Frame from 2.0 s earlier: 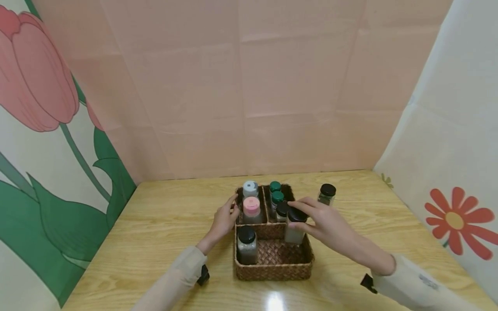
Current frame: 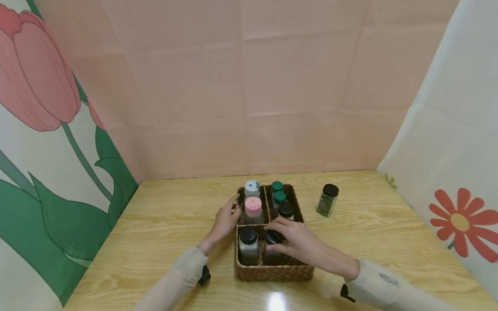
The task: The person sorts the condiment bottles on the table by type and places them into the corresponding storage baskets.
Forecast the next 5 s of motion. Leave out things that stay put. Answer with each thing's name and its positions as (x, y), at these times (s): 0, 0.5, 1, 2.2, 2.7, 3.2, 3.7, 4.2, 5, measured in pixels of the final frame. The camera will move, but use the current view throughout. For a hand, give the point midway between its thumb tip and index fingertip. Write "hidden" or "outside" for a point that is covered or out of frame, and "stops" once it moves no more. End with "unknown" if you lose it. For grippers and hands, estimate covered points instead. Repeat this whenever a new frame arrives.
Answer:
right hand: (278, 238) (276, 238) (276, 238) (289, 230) (297, 224) (305, 217) (313, 207) (321, 199) (330, 192)

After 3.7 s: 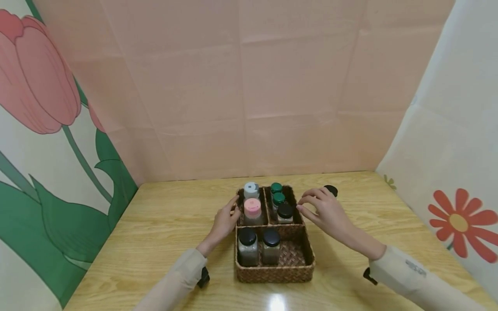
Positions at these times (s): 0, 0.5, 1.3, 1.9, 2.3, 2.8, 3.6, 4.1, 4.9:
black-lidded jar of green herbs: (329, 194) (329, 194) (329, 194) (324, 202) (325, 202) (324, 202) (328, 202) (328, 202) (327, 207)
right hand: (312, 207) (320, 200) (329, 193) (332, 192) (333, 192) (333, 192) (336, 192) (336, 192) (335, 199)

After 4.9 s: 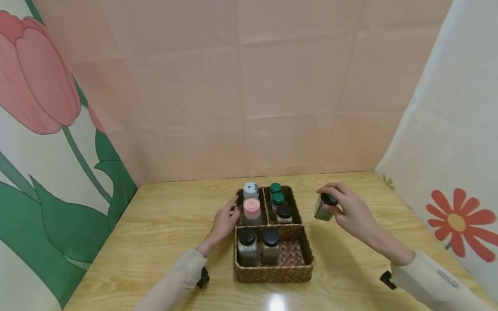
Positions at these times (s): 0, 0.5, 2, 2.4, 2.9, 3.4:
black-lidded jar of green herbs: (325, 206) (322, 212) (297, 230) (293, 238) (291, 244) (290, 246)
right hand: (334, 199) (330, 205) (303, 223) (298, 231) (297, 237) (296, 237)

